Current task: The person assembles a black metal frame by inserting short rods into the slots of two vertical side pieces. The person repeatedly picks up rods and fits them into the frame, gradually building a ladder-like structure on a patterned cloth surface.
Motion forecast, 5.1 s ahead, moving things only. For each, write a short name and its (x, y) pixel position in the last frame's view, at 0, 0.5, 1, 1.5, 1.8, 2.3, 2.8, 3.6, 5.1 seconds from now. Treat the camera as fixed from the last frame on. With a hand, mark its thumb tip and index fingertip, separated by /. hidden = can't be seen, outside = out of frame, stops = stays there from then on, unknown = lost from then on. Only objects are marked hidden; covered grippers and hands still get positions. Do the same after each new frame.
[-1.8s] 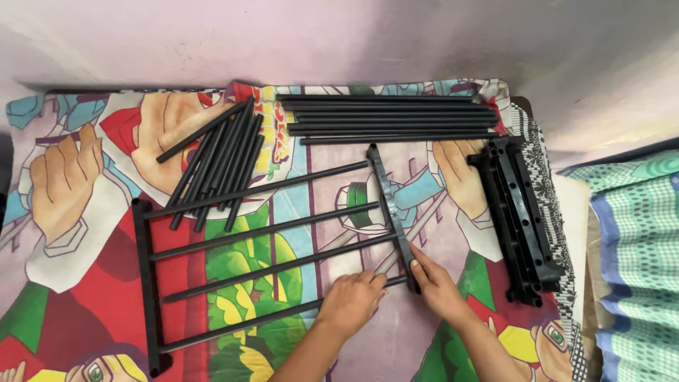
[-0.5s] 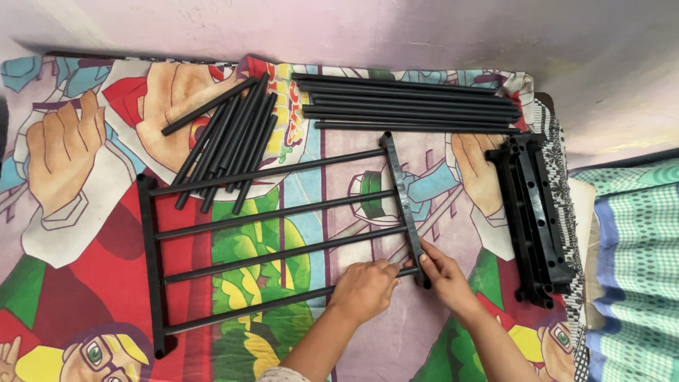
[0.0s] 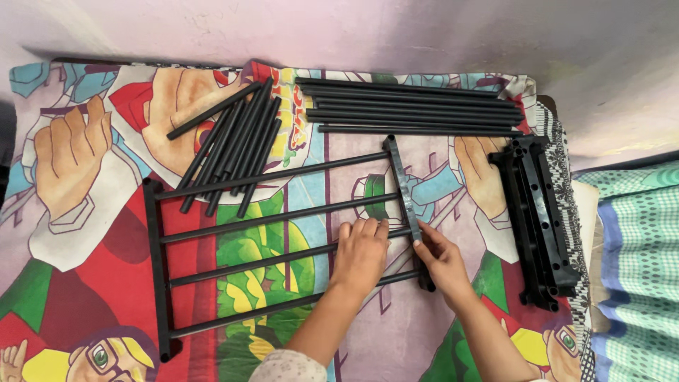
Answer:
left hand: (386, 243)/(385, 225) (386, 235)/(386, 223) (363, 209)/(370, 197) (362, 210)/(370, 197) (365, 209)/(370, 198) (364, 211)/(372, 201) (363, 182)/(360, 156) (351, 180)/(363, 163) (364, 175)/(368, 168)
right hand: (416, 244)/(417, 224) (412, 237)/(414, 219) (399, 212)/(406, 189) (401, 217)/(407, 194) (401, 218)/(407, 195) (402, 218)/(408, 195) (400, 190)/(408, 169) (399, 183)/(401, 162) (402, 189)/(404, 166)

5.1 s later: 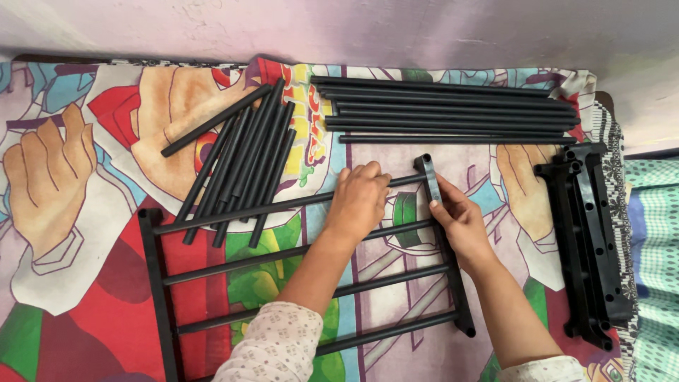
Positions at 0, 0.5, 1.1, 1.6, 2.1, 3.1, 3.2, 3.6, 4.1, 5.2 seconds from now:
left hand: (386, 190)/(390, 180) (408, 240)/(401, 226) (402, 238)/(398, 232) (404, 237)/(399, 231) (406, 235)/(404, 226) (409, 234)/(405, 227) (409, 235)/(406, 226) (410, 234)/(403, 229) (410, 233)/(402, 226) (416, 234)/(410, 232)
right hand: (429, 204)/(431, 176) (438, 207)/(435, 184) (439, 208)/(438, 185) (439, 209)/(436, 188) (440, 208)/(436, 189) (445, 207)/(440, 188) (444, 207)/(439, 188) (443, 208)/(437, 189) (443, 208)/(438, 190) (449, 223)/(438, 202)

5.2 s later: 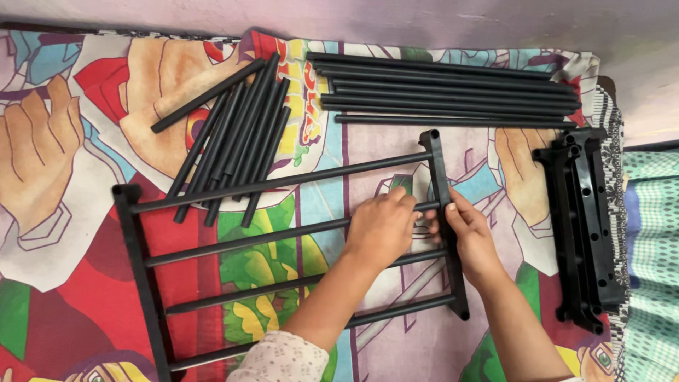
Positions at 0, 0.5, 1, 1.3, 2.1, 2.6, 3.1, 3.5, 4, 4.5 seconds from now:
black ladder-like rod frame: (297, 258) (296, 256) (318, 252) (338, 248) (401, 237) (390, 235) (395, 236) (388, 236) stops
left hand: (414, 216)/(408, 214) (425, 225)/(425, 208) (156, 243)/(144, 228) (153, 242)/(156, 213) (203, 203)/(227, 190) (228, 218)/(227, 197) (247, 231)/(252, 223) (245, 231)/(233, 252) (231, 230)/(251, 252) (232, 228)/(259, 250)
right hand: (448, 206)/(437, 185) (463, 204)/(441, 190) (457, 201)/(441, 193) (498, 195)/(461, 201) (544, 207)/(534, 222) (518, 205)/(506, 208) (321, 287)/(314, 254) (318, 271)/(312, 258) (313, 269)/(310, 257) (314, 270)/(306, 255)

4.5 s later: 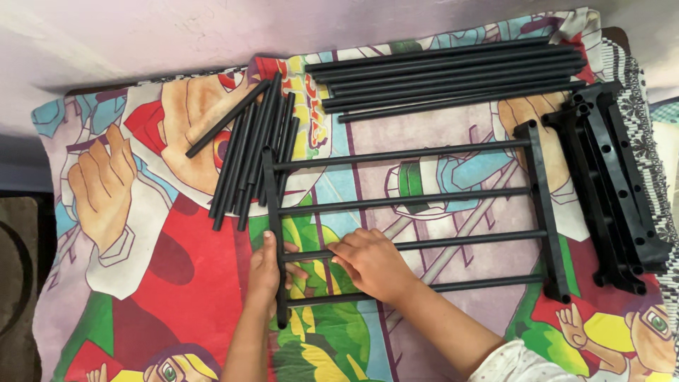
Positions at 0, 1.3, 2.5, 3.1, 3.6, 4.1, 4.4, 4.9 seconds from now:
black ladder-like rod frame: (408, 223) (386, 231) (381, 231) (382, 232) (382, 232) (387, 232) (385, 228) (395, 227)
left hand: (267, 231)/(293, 249) (487, 208)/(501, 184) (479, 203)/(492, 197) (481, 203)/(494, 196) (481, 203)/(494, 195) (493, 206)/(512, 187) (516, 204)/(523, 195) (520, 201)/(534, 190)
right hand: (337, 261)/(330, 247) (520, 201)/(532, 187) (527, 198)/(519, 180) (528, 198)/(521, 179) (528, 197)/(519, 180) (544, 202)/(541, 175) (564, 195)/(553, 170) (554, 202)/(554, 169)

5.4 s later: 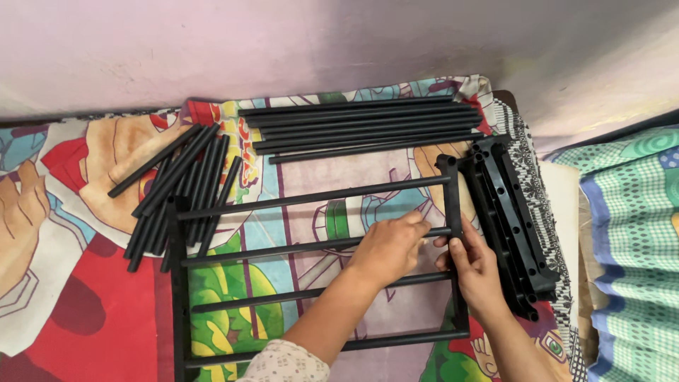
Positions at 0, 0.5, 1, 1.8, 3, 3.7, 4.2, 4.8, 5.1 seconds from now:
black ladder-like rod frame: (318, 270) (319, 270) (320, 271) (307, 274) (308, 277) (308, 279) (306, 280) (302, 283) (301, 285)
left hand: (417, 242)/(427, 233) (414, 240)/(424, 232) (409, 245)/(420, 237) (403, 200)/(398, 197) (402, 204)/(400, 199) (402, 205)/(400, 199) (403, 208)/(400, 200) (397, 211)/(395, 204) (396, 212)/(394, 205)
right hand: (452, 242)/(453, 212) (457, 239)/(455, 213) (451, 243)/(452, 214) (436, 205)/(440, 185) (435, 205)/(439, 179) (437, 207)/(440, 180) (435, 208)/(437, 181) (433, 210)/(434, 185) (433, 213)/(433, 186)

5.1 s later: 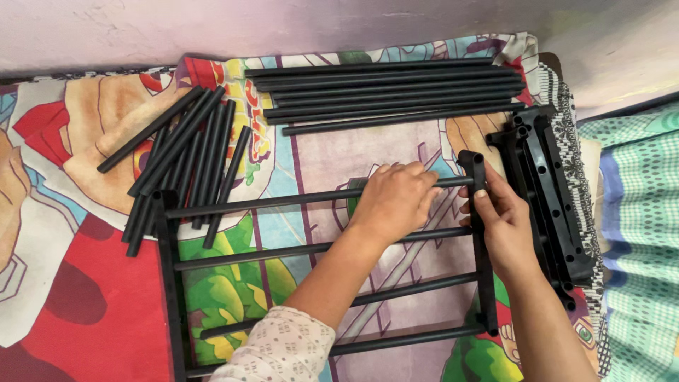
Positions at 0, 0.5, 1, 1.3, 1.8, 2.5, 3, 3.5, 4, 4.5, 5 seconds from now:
black ladder-like rod frame: (327, 270) (324, 271) (338, 264) (316, 264) (319, 265) (321, 263) (321, 257) (307, 268) (303, 268) (303, 266) (298, 259)
left hand: (438, 191)/(434, 183) (438, 192)/(433, 187) (428, 188)/(441, 162) (441, 235)/(438, 221) (440, 229)/(440, 226) (433, 230)/(440, 224) (432, 233)/(439, 218) (452, 228)/(440, 229) (431, 228)/(418, 231) (434, 225)/(421, 228) (406, 273)/(412, 262)
right hand: (476, 193)/(476, 162) (470, 193)/(474, 161) (476, 207)/(462, 204) (476, 208)/(459, 196) (477, 206)/(458, 195) (476, 206)/(455, 202) (474, 207)/(454, 201) (459, 216)/(442, 212) (461, 215)/(441, 210) (456, 224)/(442, 209) (455, 239)/(445, 216)

